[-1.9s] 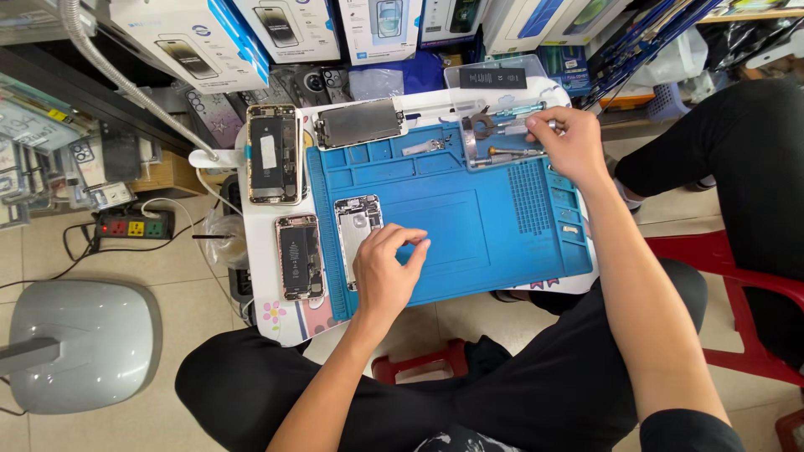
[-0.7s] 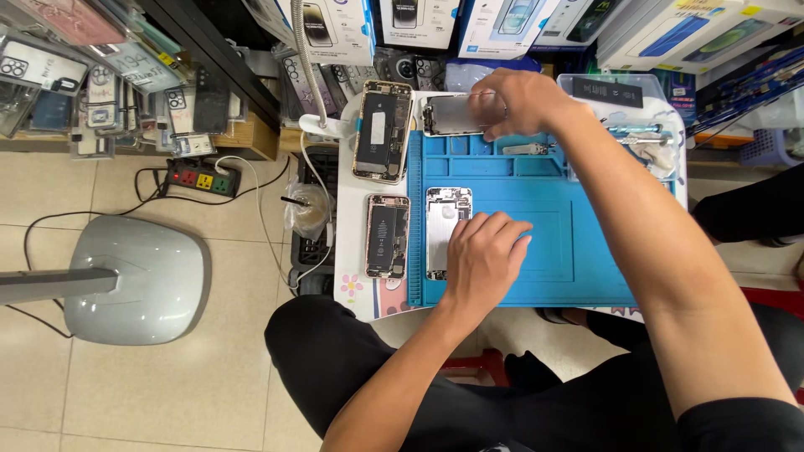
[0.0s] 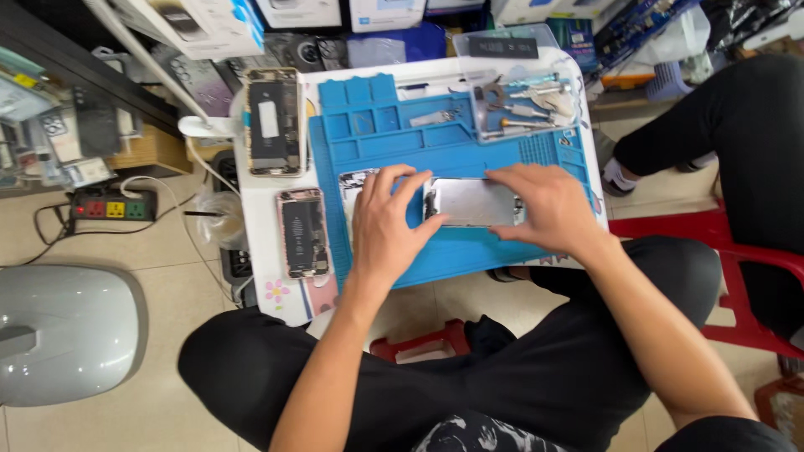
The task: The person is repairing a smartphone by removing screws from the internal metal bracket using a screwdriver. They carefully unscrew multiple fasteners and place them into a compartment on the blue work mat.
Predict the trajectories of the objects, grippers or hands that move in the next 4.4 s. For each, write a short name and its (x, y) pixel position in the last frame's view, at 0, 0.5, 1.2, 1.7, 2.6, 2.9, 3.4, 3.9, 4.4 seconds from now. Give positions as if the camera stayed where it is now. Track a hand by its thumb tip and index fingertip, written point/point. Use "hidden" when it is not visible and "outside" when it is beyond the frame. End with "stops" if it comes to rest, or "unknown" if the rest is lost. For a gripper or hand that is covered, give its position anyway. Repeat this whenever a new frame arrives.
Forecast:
phone screen assembly with metal backplate: (475, 202) (470, 206) (473, 202) (473, 200) (471, 206) (468, 196) (467, 191) (471, 179) (466, 199)
left hand: (442, 217)/(426, 176) (440, 241)/(422, 191) (439, 231)/(430, 192) (442, 230)/(434, 193) (449, 223)/(439, 211) (442, 201)/(448, 197) (447, 200)/(447, 194) (453, 190)/(455, 183) (440, 182)/(440, 177)
right hand: (493, 226)/(489, 179) (495, 229)/(497, 182) (497, 220)/(502, 184) (496, 216)/(502, 184) (499, 204)/(494, 186) (492, 195)/(489, 191) (486, 193)/(481, 190) (488, 186)/(488, 168) (490, 193)/(485, 196)

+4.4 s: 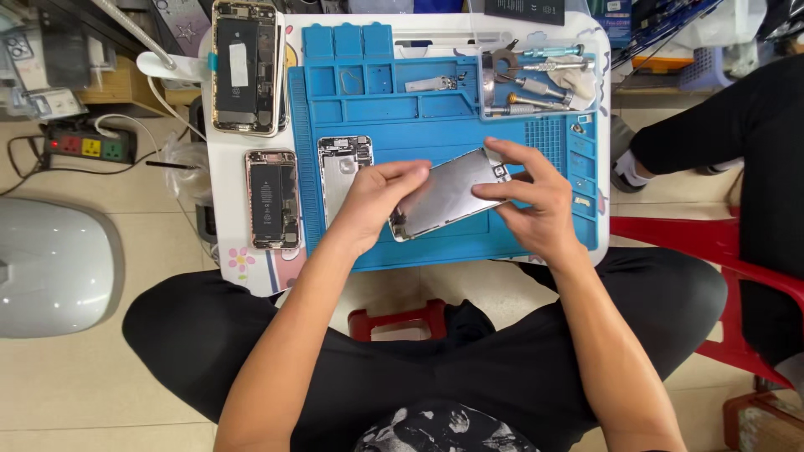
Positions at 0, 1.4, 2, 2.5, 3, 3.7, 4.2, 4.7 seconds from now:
phone screen assembly with metal backplate: (448, 193) (464, 201) (468, 193) (466, 199) (468, 200) (468, 187) (458, 187) (458, 189)
left hand: (426, 169)/(428, 162) (452, 199)/(450, 199) (448, 192)/(430, 171) (427, 203)/(414, 203) (430, 208)/(409, 190) (413, 171)/(419, 162) (399, 155)/(404, 153) (402, 161)/(402, 160)
right hand: (479, 187)/(472, 191) (469, 203)/(475, 201) (474, 195)/(480, 194) (475, 202)/(478, 202) (479, 202)/(482, 205) (481, 195)/(471, 208) (479, 197)/(464, 210) (474, 196)/(464, 206)

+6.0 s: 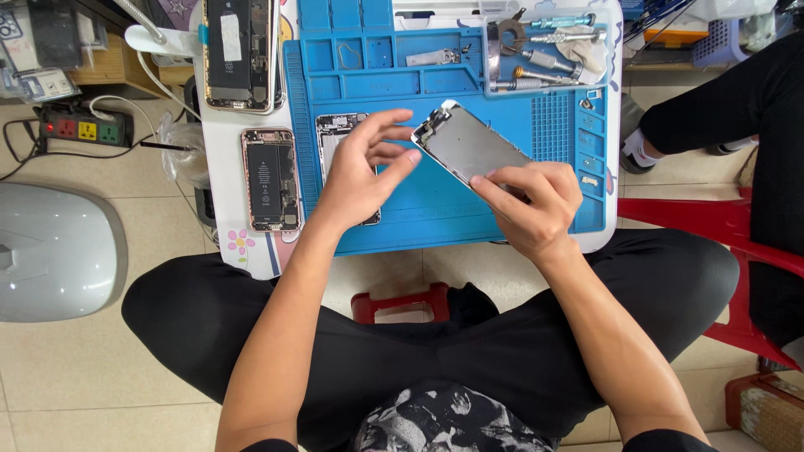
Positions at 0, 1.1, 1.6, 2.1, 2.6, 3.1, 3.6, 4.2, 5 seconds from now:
phone screen assembly with metal backplate: (472, 151) (452, 156) (446, 158) (461, 176) (448, 172) (449, 172) (450, 177) (451, 186) (446, 183)
left hand: (415, 157)/(409, 116) (392, 140)/(396, 129) (416, 142)/(407, 116) (446, 188)/(449, 170) (440, 168)/(441, 173) (439, 171)/(443, 173) (442, 175)/(446, 177) (450, 183)/(450, 183) (456, 183)/(453, 180)
right hand: (491, 169)/(472, 181) (456, 187)/(448, 196) (447, 187)/(444, 202) (468, 172)/(464, 176) (479, 172)/(474, 171) (481, 176)/(480, 170) (475, 181)/(480, 175) (467, 194)/(491, 192) (467, 191)/(495, 190)

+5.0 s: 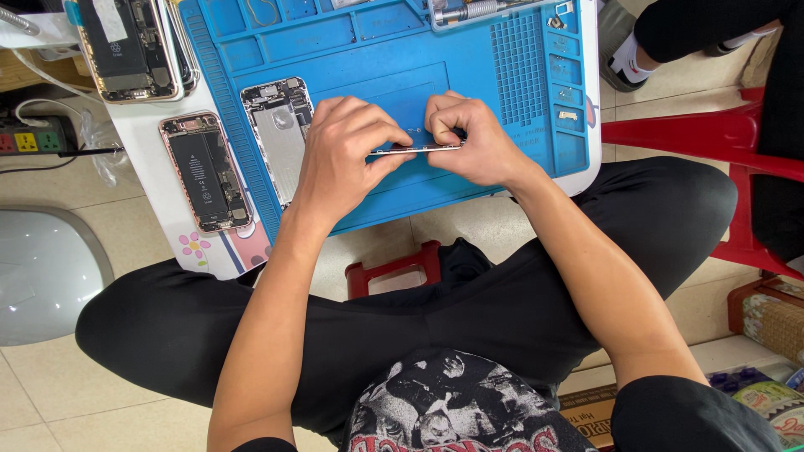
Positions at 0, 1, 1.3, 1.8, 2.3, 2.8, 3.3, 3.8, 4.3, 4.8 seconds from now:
silver precision screwdriver: hidden hidden hidden hidden hidden outside (577, 14) (548, 99) (639, 58) (636, 58)
left hand: (414, 148)/(409, 145) (410, 143)/(407, 143) (393, 139)/(390, 141) (408, 147)/(407, 145) (432, 142)/(437, 146) (440, 137)/(434, 139) (440, 145)/(438, 148) (447, 154)/(446, 150) (450, 152)/(441, 153) (449, 148)/(441, 150)
right hand: (431, 152)/(460, 148) (436, 149)/(460, 147) (426, 142)/(441, 141) (432, 144)/(439, 142) (446, 153)/(442, 137) outside (553, 20)/(559, 6) (519, 98)/(517, 97) (605, 46)/(605, 49) (603, 46)/(599, 52)

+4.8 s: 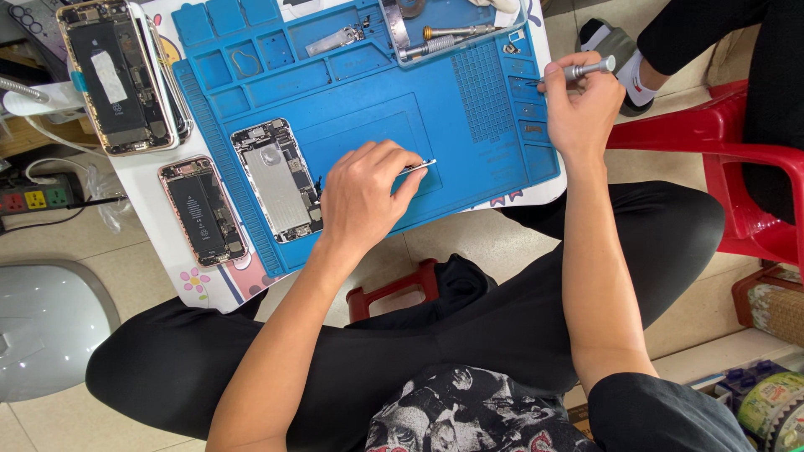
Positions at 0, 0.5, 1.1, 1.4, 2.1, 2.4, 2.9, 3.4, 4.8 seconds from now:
phone screen assembly with metal backplate: (379, 178) (378, 177) (378, 175) (379, 174) (379, 173) (379, 172) (378, 173) (378, 176) (329, 101)
silver precision screwdriver: (579, 72) (581, 71) (605, 65) (574, 70) (570, 70) (574, 68) (563, 72) (540, 86) (517, 97)
left hand: (423, 166)/(416, 169) (430, 166)/(416, 165) (425, 161)/(417, 163) (425, 162)/(417, 163) (425, 161)/(417, 164) (425, 162)/(416, 163) (426, 161)/(417, 161) (427, 165)/(418, 161) (305, 97)/(290, 92)
right hand: (554, 64)/(552, 69) (556, 61)/(555, 66) (592, 50)/(587, 55) (552, 64)/(551, 69) (545, 64)/(544, 69) (549, 63)/(548, 68) (546, 60)/(542, 63) (520, 74)/(517, 81) (497, 91)/(488, 83)

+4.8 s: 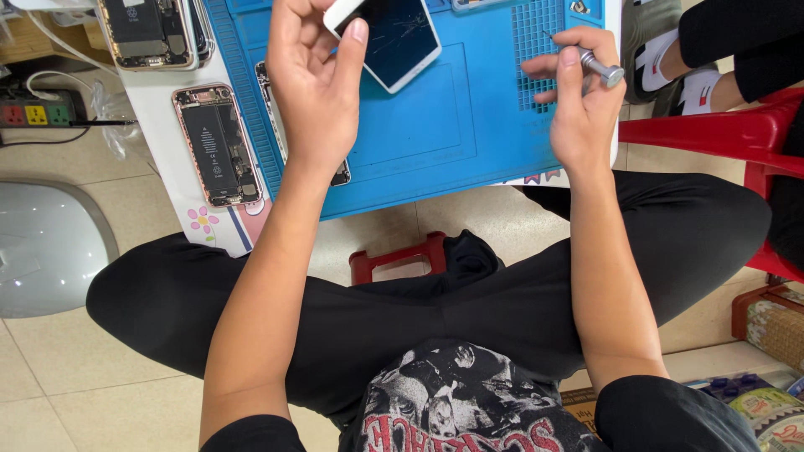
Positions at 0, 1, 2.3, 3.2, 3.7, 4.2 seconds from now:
phone screen assembly with metal backplate: (383, 31) (440, 98) (417, 133) stops
silver precision screwdriver: (589, 62) (668, 57) (560, 87) (511, 82) (515, 95) (527, 111)
left hand: (356, 23)/(341, 14) (462, 94)/(473, 98) (458, 133)/(469, 125) (457, 116)/(468, 121) stops
right hand: (569, 50)/(558, 40) (650, 34)/(644, 30) (542, 132)/(540, 108) (473, 123)/(484, 107) (489, 123)/(487, 132) (498, 129)/(502, 137)

